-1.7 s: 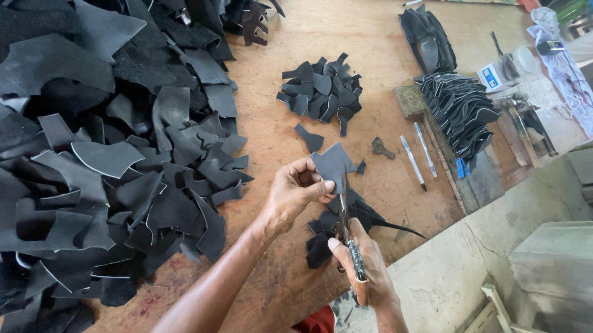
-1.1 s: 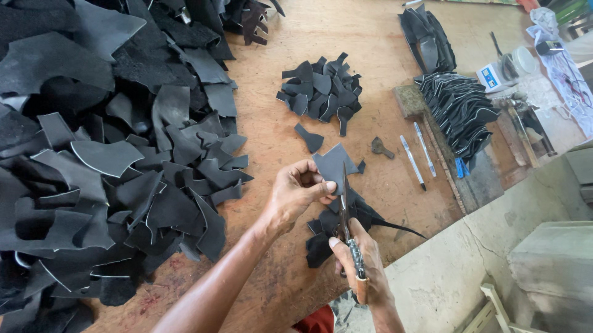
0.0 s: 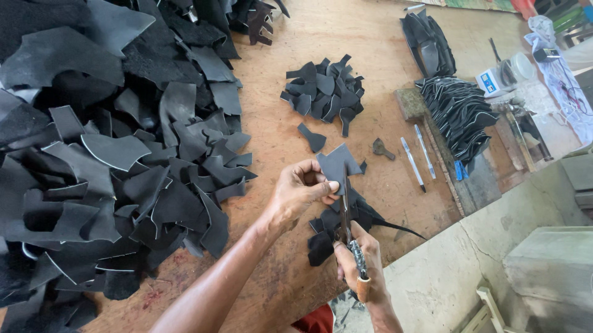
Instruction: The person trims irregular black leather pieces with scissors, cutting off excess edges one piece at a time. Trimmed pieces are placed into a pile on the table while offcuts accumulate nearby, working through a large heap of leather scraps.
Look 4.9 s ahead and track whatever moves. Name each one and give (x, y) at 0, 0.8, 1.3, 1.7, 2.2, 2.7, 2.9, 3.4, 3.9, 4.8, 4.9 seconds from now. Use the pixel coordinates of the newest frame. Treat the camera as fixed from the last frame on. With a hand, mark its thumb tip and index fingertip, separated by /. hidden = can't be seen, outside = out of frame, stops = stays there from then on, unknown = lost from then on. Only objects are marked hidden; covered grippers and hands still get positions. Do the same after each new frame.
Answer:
metal scissors with wrapped handles: (349, 231) (364, 232) (365, 232) (362, 232) (363, 231) (366, 230) (367, 230) (366, 230) (362, 231) stops
small black leather piece: (336, 166) (353, 181) (353, 179) (351, 176) (349, 176) (353, 177) (355, 177) (356, 176) (356, 178) (354, 183) (355, 183)
left hand: (335, 185)/(333, 177) (347, 184)/(349, 189) (347, 181)/(350, 188) (345, 180)/(346, 185) (344, 179)/(345, 183) (350, 180)/(350, 185) (351, 180)/(351, 187) (352, 182)/(352, 188) (350, 185)/(354, 186) (350, 177)/(355, 175) (351, 177)/(355, 176)
right hand: (335, 243)/(336, 244) (348, 241)/(339, 208) (348, 241)/(340, 212) (347, 243)/(341, 214) (347, 242)/(340, 209) (350, 237)/(343, 214) (350, 236)/(345, 211) (349, 234)/(343, 215) (347, 233)/(343, 217) (342, 232)/(342, 230) (344, 226)/(343, 221)

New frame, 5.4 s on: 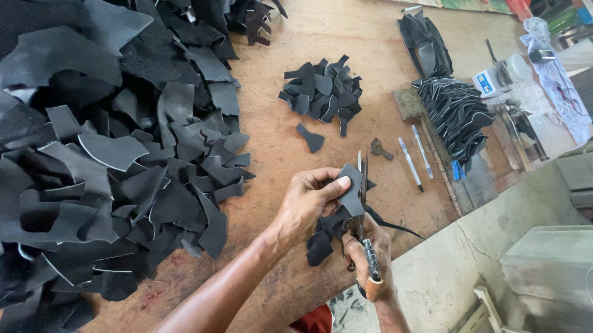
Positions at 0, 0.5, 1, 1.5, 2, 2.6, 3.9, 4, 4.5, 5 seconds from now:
metal scissors with wrapped handles: (361, 232) (361, 242) (357, 250) (354, 246) (355, 238) (357, 233) (357, 233) (357, 233) (360, 235) (362, 237)
small black leather piece: (350, 188) (347, 198) (339, 203) (335, 187) (339, 180) stops
left hand: (347, 181)/(353, 180) (346, 192)/(351, 193) (342, 195)/(343, 198) (337, 187)/(339, 184) (340, 185)/(345, 181) (338, 183)/(344, 178) (339, 178)/(347, 179) (338, 179)/(346, 179) stops
right hand: (349, 239)/(347, 236) (347, 247)/(343, 246) (343, 257)/(340, 243) (340, 250)/(337, 246) (342, 240)/(338, 233) (344, 237)/(343, 237) (345, 240)/(338, 217) (344, 238)/(337, 232) (348, 243)/(342, 238) (347, 245)/(342, 242)

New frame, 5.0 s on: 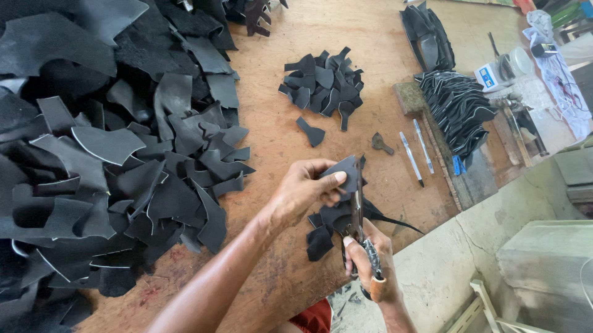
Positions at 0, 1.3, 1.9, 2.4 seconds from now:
metal scissors with wrapped handles: (361, 232) (359, 223) (362, 231) (356, 249)
small black leather piece: (344, 175) (342, 173) (341, 178) (335, 196)
left hand: (342, 176)/(346, 174) (347, 173)/(351, 176) (346, 179)/(350, 181) (341, 197)/(342, 201)
right hand: (347, 240)/(341, 237) (347, 228)/(342, 222) (350, 238)/(349, 239) (345, 255)/(342, 252)

